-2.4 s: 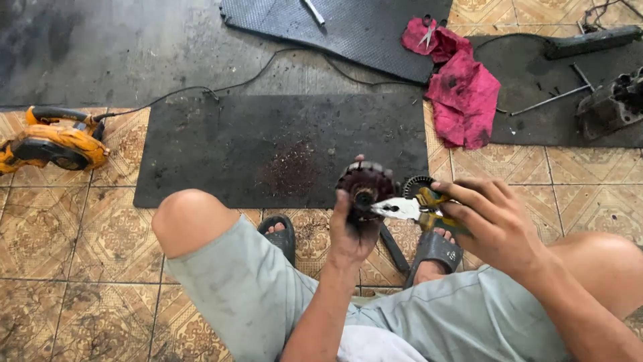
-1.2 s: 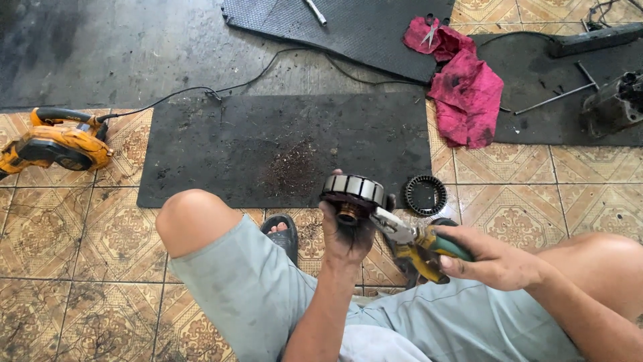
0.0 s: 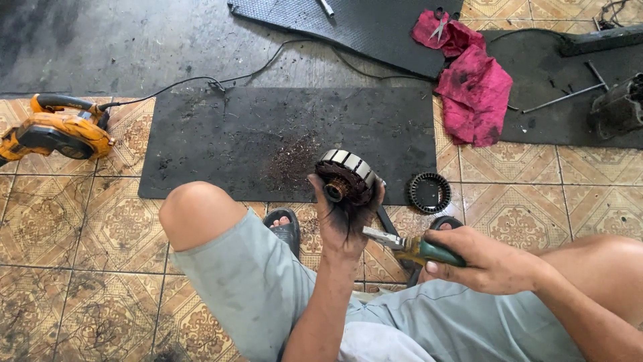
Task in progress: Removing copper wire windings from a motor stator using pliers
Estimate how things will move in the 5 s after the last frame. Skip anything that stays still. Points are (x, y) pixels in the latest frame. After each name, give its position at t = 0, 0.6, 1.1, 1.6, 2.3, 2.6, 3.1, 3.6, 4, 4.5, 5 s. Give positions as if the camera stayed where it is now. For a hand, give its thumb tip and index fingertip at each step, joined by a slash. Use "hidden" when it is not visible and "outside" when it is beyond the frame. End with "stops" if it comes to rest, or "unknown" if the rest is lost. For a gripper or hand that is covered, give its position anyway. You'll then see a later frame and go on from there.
round motor stator with copper windings: (345, 178) (346, 165) (348, 162) (354, 164) (354, 172) stops
left hand: (314, 179)/(344, 163) (303, 177)/(331, 149) (307, 174)/(340, 148) (340, 179)/(342, 159) (370, 194)/(333, 160) (373, 197)/(334, 159) (339, 186)/(324, 159) (339, 189)/(334, 169) (343, 191)/(329, 166) (339, 188)/(335, 167) (324, 184)/(346, 158)

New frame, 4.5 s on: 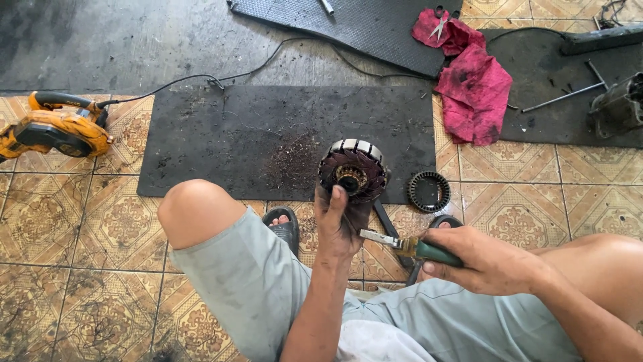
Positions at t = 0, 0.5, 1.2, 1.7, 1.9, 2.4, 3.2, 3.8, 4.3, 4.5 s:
round motor stator with copper windings: (353, 172) (351, 173) (329, 183) (339, 174) (350, 173) (359, 172) (368, 189) (372, 190) stops
pliers with green and yellow handles: (408, 245) (408, 248) (408, 252) (406, 250) (406, 250) (411, 252) (438, 222) stops
left hand: (339, 187)/(334, 166) (323, 183)/(345, 156) (328, 181)/(353, 165) (312, 183)/(337, 152) (336, 191)/(330, 157) (362, 199)/(332, 165) (385, 218)/(339, 188) (393, 220)/(343, 193) (398, 211)/(348, 197) (395, 214)/(346, 193)
right hand: (423, 269)/(440, 265) (424, 272)/(440, 266) (425, 274)/(436, 269) (422, 272)/(438, 268) (421, 271)/(437, 267) (426, 274)/(437, 269) (477, 244)/(445, 227) (482, 245)/(434, 239) (474, 240)/(436, 241) (465, 243)/(452, 250)

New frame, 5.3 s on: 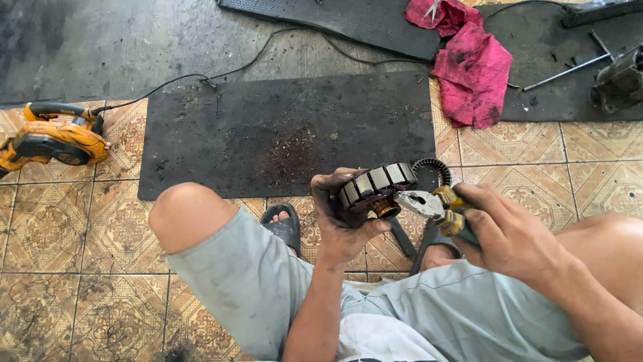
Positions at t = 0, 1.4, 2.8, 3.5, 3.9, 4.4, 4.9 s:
round motor stator with copper windings: (377, 189) (354, 166) (371, 171) (404, 183) (404, 180) (402, 185) (380, 182)
pliers with green and yellow handles: (444, 209) (489, 151) (490, 153) (441, 146) (436, 142) (425, 152) (438, 145)
left hand: (383, 227)/(344, 186) (384, 200)/(319, 143) (393, 206)/(338, 145) (422, 226)/(377, 151) (424, 222)/(374, 151) (432, 231)/(371, 158) (414, 228)/(353, 154)
right hand: (453, 237)/(472, 212) (505, 171)/(472, 159) (509, 174)/(473, 157) (444, 181)/(445, 172) (437, 173)/(426, 157) (432, 180)/(413, 170) (456, 166)/(429, 147)

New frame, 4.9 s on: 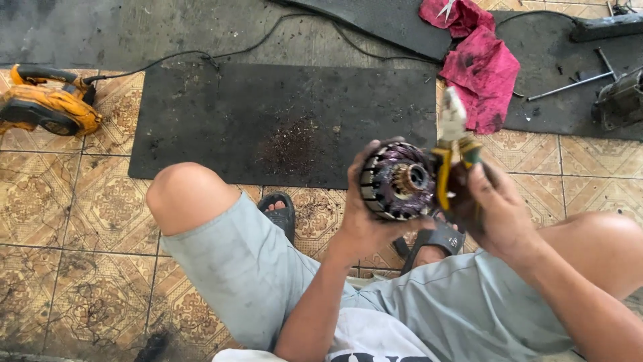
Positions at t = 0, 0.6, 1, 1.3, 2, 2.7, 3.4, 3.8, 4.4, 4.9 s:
round motor stator with copper windings: (398, 181) (370, 167) (378, 174) (384, 179) (385, 179) (366, 166) (367, 172) (366, 174) (366, 178) (374, 188)
pliers with green and yellow handles: (455, 148) (427, 222) (428, 220) (429, 221) (422, 216) (411, 209) (413, 206) (416, 191) (415, 221) (419, 228)
left hand: (428, 230)/(373, 149) (389, 181)/(364, 143) (372, 192)/(386, 162) (373, 199)/(398, 167) (362, 205)/(401, 170) (384, 196)/(362, 139) (346, 188)/(371, 143) (346, 167)/(359, 148) (342, 179)/(361, 146) (370, 202)/(384, 162)
right hand: (473, 170)/(444, 149) (461, 243)/(441, 219) (452, 233)/(426, 234) (449, 230)/(443, 244) (438, 216)/(424, 223) (421, 233)/(429, 234) (424, 233)/(432, 230) (422, 218)/(433, 200) (444, 232)/(425, 215) (442, 236)/(427, 229)

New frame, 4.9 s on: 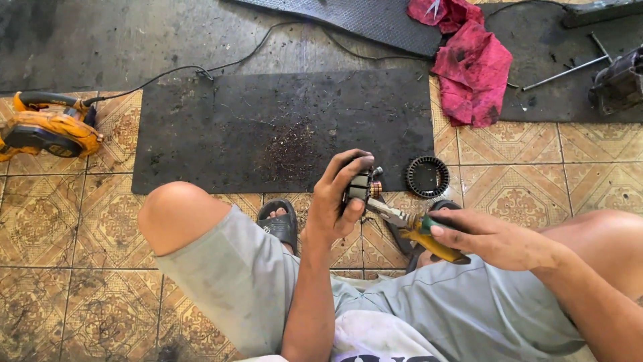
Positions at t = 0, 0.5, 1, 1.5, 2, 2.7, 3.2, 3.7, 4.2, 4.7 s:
round motor stator with copper windings: (362, 188) (363, 185) (351, 179) (349, 183) (346, 186) (348, 189) (342, 184) (353, 186) (361, 194) (356, 187)
pliers with green and yellow handles: (414, 225) (409, 224) (404, 209) (405, 224) (404, 215) (413, 219) (410, 211) (410, 210) (413, 218) (415, 210)
left hand: (357, 203)/(371, 162) (359, 200)/(371, 162) (337, 176)/(345, 147) (330, 201)/(342, 163) (325, 192)/(343, 159) (333, 200)/(350, 157) (303, 179)/(346, 153) (336, 187)/(363, 158) (346, 203)/(369, 166) (335, 193)/(364, 157)
right hand: (436, 232)/(423, 226) (416, 238)/(430, 247) (408, 233)/(419, 215) (421, 233)/(405, 237) (406, 241)/(418, 226) (425, 247)/(425, 231) (427, 239)/(419, 224) (421, 239)/(420, 218) (423, 239)/(432, 223) (426, 233)/(433, 217)

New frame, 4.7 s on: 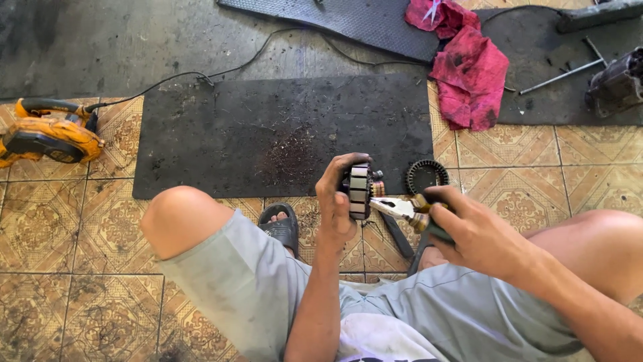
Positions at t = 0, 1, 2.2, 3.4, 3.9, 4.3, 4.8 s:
round motor stator with copper windings: (360, 190) (350, 180) (356, 191) (338, 186) (363, 192) (355, 187) (346, 186)
pliers with green and yellow handles: (418, 212) (449, 193) (401, 243) (393, 252) (430, 212) (385, 296) (405, 239)
left hand: (339, 196)/(367, 161) (338, 160)/(353, 155) (333, 166)/(353, 175) (320, 162)/(337, 166) (355, 163)/(365, 173) (340, 165)/(354, 171) (329, 161)/(346, 167)
right hand: (429, 235)/(436, 219) (445, 221)/(441, 211) (411, 265)/(417, 267) (401, 271)/(410, 263) (433, 235)/(445, 238) (398, 313)/(406, 296) (412, 259)/(431, 258)

